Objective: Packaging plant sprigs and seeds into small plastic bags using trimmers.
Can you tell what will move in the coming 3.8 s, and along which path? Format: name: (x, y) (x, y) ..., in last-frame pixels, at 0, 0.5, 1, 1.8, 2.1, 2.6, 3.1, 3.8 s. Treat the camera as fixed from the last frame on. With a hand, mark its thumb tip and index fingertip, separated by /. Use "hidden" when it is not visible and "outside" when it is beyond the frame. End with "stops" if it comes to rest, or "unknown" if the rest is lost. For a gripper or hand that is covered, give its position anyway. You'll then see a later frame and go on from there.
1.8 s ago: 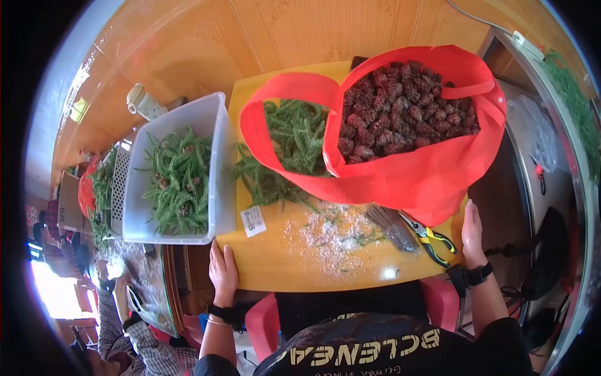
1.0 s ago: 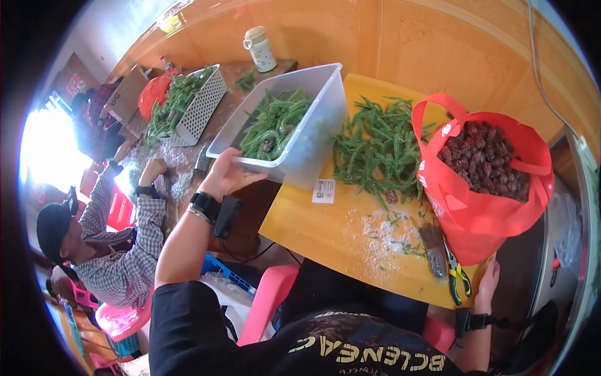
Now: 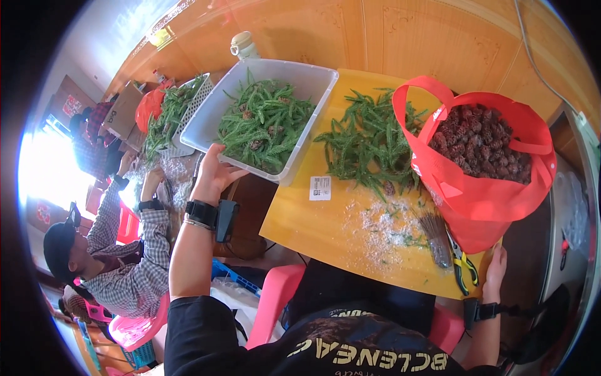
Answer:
small brown pine cone: (389, 188) (389, 188) (389, 188) (389, 188) (389, 187) (391, 202) stops
left hand: (223, 145)/(233, 142) (206, 155)/(217, 170) (373, 239)/(392, 210) (388, 160)/(389, 158) (385, 189)/(393, 180) (389, 209)/(394, 197) (383, 197)/(382, 184) (364, 188)/(367, 179)
right hand: (499, 246)/(500, 244) (500, 245)/(498, 244) (511, 256)/(517, 244) (457, 179)/(450, 156) (461, 176)/(460, 162) (474, 171)/(471, 154) (441, 251)/(446, 245) (430, 225)/(433, 221)

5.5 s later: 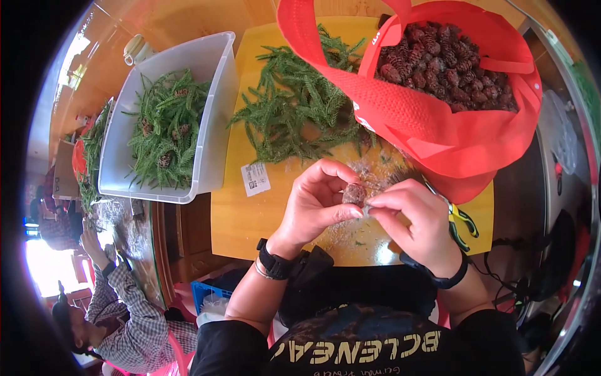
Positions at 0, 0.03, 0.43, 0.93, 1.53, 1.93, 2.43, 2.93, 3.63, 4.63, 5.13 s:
small brown pine cone: (354, 195) (354, 195) (345, 192) (357, 204) (360, 198) (360, 199) (360, 199) (362, 198) (359, 215) (368, 216) (367, 207)
thin brown wire: (367, 200) (366, 200) (358, 192) (369, 201) (371, 197) (372, 197) (372, 197) (372, 197) (349, 193) (364, 207) (374, 198)
left hand: (360, 216)/(349, 179) (360, 217)/(348, 179) (357, 213)/(341, 177) (364, 222)/(353, 189) (354, 205)/(357, 183) (348, 193)/(356, 184) (349, 195)/(355, 184) (351, 195)/(356, 186) (354, 202)/(361, 202) (364, 218)/(366, 210) (360, 207)/(365, 196)
right hand: (376, 212)/(375, 200) (375, 210)/(374, 199) (368, 201)/(367, 192) (374, 208)/(374, 196) (375, 206)/(377, 192) (373, 210)/(380, 199) (373, 209)/(378, 198) (377, 204)/(379, 194) (381, 215)/(366, 192) (389, 214)/(383, 197) (384, 207)/(384, 184)

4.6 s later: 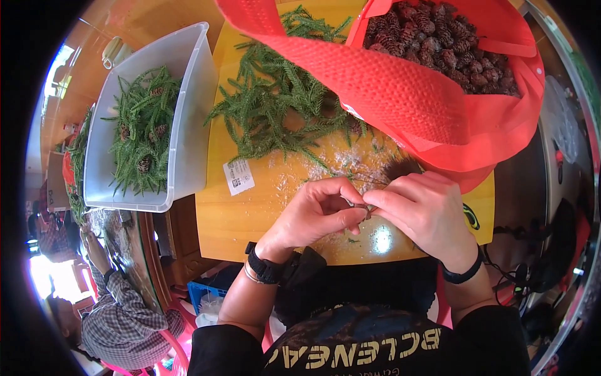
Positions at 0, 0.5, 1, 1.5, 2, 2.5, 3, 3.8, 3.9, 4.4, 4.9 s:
small brown pine cone: (361, 212) (359, 204) (360, 212) (356, 213) (354, 218) (353, 226) (359, 224) (358, 207) (359, 206) (355, 208) (355, 213)
yellow and black pliers: (467, 213) (467, 213) (467, 213) (467, 213) (467, 213) (467, 213) (467, 213) (467, 213) (467, 213) (450, 206) (452, 210)
thin brown wire: (356, 204) (366, 194) (366, 203) (366, 204) (363, 210) (372, 211) (366, 212) (368, 198) (368, 197) (365, 200) (371, 205)
left hand: (357, 216)/(358, 207) (351, 206)/(356, 193) (353, 216)/(356, 207) (352, 217)/(354, 206) (351, 222)/(351, 213) (348, 231)/(349, 218) (355, 227)/(358, 216) (357, 210)/(358, 200) (355, 208)/(357, 196) (350, 213)/(349, 195) (353, 222)/(351, 193)
right hand: (383, 211)/(376, 193) (378, 204)/(378, 178) (377, 205)/(381, 201) (374, 210)/(377, 202) (372, 212)/(377, 210) (369, 222)/(369, 215) (370, 225)/(371, 213) (373, 214)/(381, 207) (374, 215)/(379, 203) (458, 235)/(468, 211) (464, 233)/(469, 216)

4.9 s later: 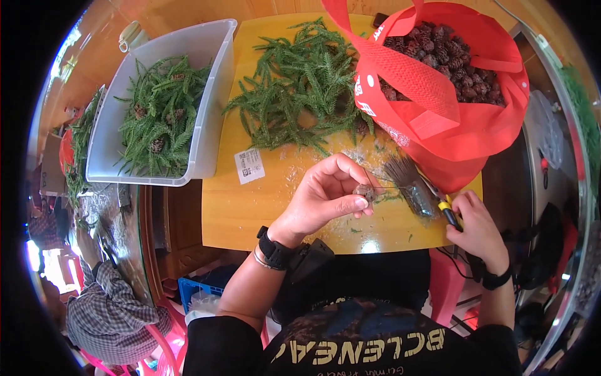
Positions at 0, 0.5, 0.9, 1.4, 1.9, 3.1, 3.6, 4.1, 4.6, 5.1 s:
small brown pine cone: (363, 194) (358, 189) (355, 187) (353, 185) (354, 185) (353, 177) (353, 172) (354, 171) (351, 176) (344, 164)
yellow and black pliers: (444, 205) (447, 222) (422, 205) (418, 203) (419, 203) (416, 198) (415, 200) (414, 200) (410, 202) (442, 201)
thin brown wire: (377, 187) (369, 179) (361, 174) (362, 171) (362, 172) (367, 164) (371, 161) (368, 158) (367, 161) (366, 173)
left hand: (363, 200)/(359, 178) (352, 191)/(351, 176) (347, 191)/(347, 173) (347, 191)/(346, 170) (354, 191)/(347, 174) (358, 181)/(354, 168) (360, 180)/(353, 164) (360, 181)/(353, 160) (355, 183)/(351, 176) (350, 174)/(336, 154)
right hand: (455, 227)/(460, 210) (464, 248)/(476, 242) (433, 233)/(449, 228) (430, 228)/(439, 224) (427, 227)/(447, 222) (419, 221)/(438, 219) (414, 225)/(435, 222) (412, 223)/(434, 221) (413, 226)/(419, 216) (452, 227)/(459, 225)

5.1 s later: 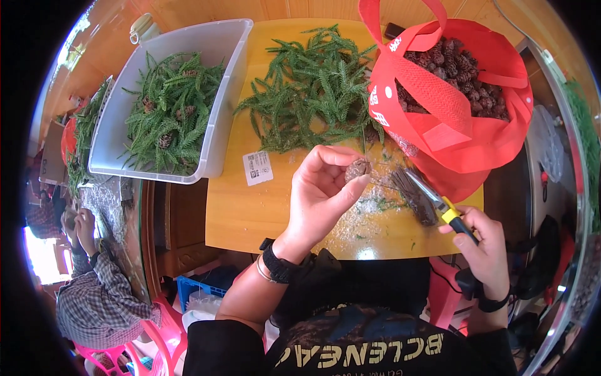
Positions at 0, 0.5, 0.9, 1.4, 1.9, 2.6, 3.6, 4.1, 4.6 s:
small brown pine cone: (358, 171) (364, 171) (368, 174) (380, 180) (356, 157) (352, 155) (451, 204) (449, 182) (444, 207)
yellow and black pliers: (447, 211) (433, 204) (434, 203) (439, 205) stops
green pine sprig: hidden hidden hidden hidden (330, 128) (328, 121) (338, 159) (342, 161) (348, 167)
left hand: (363, 181)/(350, 161) (367, 183)/(365, 154) (371, 187)/(367, 162) (377, 194)/(371, 170) (320, 147)/(315, 130) (303, 136)/(314, 127) (320, 141)/(351, 131) (323, 144)/(351, 132) (339, 165)/(354, 142)
right hand: (457, 236)/(463, 235) (443, 233)/(453, 221) (445, 232)/(456, 220) (382, 185)/(375, 166) (354, 160)/(352, 147) (351, 162)/(344, 144) (454, 204)/(449, 197) (449, 184)/(447, 177) (448, 216)/(441, 204)

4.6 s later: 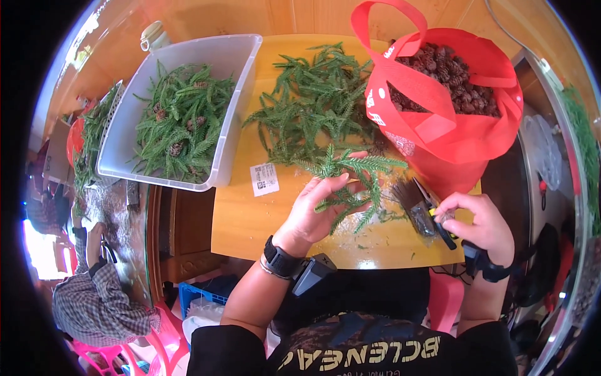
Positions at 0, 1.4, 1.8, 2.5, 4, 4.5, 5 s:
red bag of pine cones: (443, 103) (443, 107) (443, 106) (442, 115) stops
small brown pine cone: (443, 217) (462, 179) (466, 187) (401, 209) (360, 201) hidden hidden
green pine sprig: (352, 179) (360, 184) (360, 183) (366, 188) (393, 218) (393, 218) (388, 219)
left hand: (344, 176)/(357, 155) (342, 179)/(358, 179) (345, 178)/(358, 177) (362, 189)/(368, 167) (389, 234)/(377, 168) (385, 226)/(389, 195) (376, 225)/(387, 198)
right hand: (447, 225)/(441, 214) (465, 186)/(464, 176) (465, 196)/(466, 185) (400, 215)/(396, 200) (391, 234)/(405, 217) (400, 220)/(406, 210) (396, 221)/(403, 209)

